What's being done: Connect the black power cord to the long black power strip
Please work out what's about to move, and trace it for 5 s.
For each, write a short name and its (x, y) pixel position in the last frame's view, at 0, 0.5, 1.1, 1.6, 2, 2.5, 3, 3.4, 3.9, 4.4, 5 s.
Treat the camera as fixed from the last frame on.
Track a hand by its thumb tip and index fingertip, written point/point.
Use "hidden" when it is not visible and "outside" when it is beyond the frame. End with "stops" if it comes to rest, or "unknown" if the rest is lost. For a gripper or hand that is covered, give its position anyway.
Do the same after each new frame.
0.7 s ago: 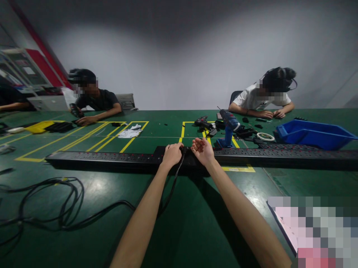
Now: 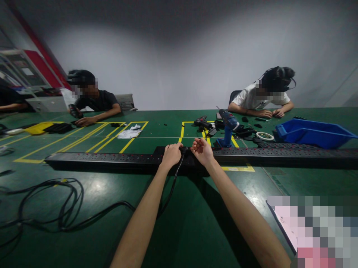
right hand: (201, 138)/(198, 139) (200, 139)/(198, 139) (198, 139)/(197, 139) (198, 140)/(197, 139) (198, 140)/(197, 139) (198, 140)/(197, 140) (198, 139)/(196, 139) (189, 142)/(188, 144) (183, 149)/(187, 146) (183, 148)/(189, 145) (182, 149)/(189, 149)

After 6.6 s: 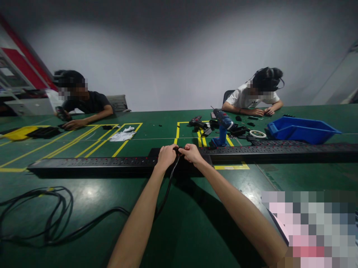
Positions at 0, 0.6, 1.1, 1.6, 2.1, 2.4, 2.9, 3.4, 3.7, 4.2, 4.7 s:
black power cord with plug: (177, 151) (177, 151) (177, 151) (177, 151) (178, 151) (182, 150) (188, 148) (187, 150) (186, 151) stops
right hand: (179, 149)/(187, 149) (179, 148)/(188, 150) (178, 150)/(188, 152) (178, 151)/(189, 153) (180, 147)/(192, 149) (184, 148)/(193, 150) (190, 140)/(190, 146) (188, 142)/(189, 146) (187, 143)/(188, 147) (185, 145)/(186, 148) (191, 140)/(182, 144)

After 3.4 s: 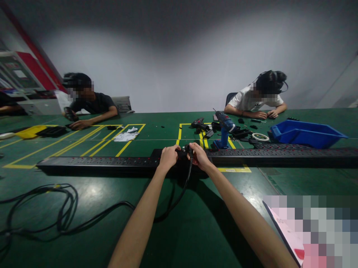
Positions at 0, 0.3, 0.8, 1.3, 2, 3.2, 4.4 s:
black power cord with plug: (189, 151) (188, 152) (186, 154) (186, 152) (186, 155) (181, 167) (185, 179)
right hand: (190, 143)/(191, 148) (189, 144)/(190, 148) (187, 146)/(188, 149) (193, 141)/(184, 145) (186, 147)/(183, 147) (179, 168)/(180, 170) (219, 145)/(221, 150)

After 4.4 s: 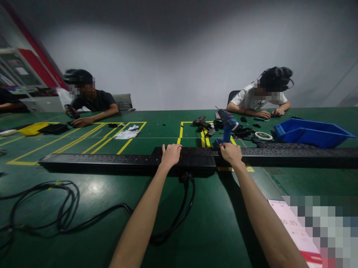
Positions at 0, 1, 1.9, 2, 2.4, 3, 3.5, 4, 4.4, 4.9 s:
right hand: (222, 144)/(223, 149) (218, 143)/(219, 149) stops

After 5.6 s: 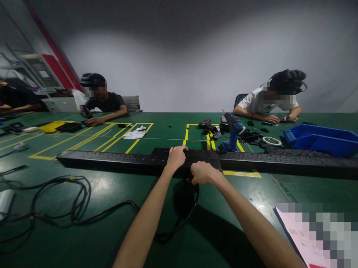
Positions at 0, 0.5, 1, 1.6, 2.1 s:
black power cord with plug: (192, 179) (193, 154) (192, 155) (189, 155) (188, 155)
right hand: (196, 183)/(198, 182) (194, 151)/(193, 146) (191, 149)/(192, 148) (189, 150)/(191, 150) (187, 149)/(190, 149)

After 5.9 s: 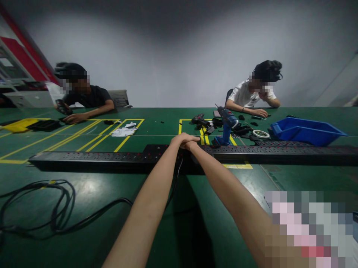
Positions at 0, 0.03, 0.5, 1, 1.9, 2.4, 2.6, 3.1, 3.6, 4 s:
left hand: (199, 137)/(191, 141) (199, 139)/(191, 142) (199, 140)/(190, 141) (181, 137)/(182, 136) (180, 146)/(182, 147) stops

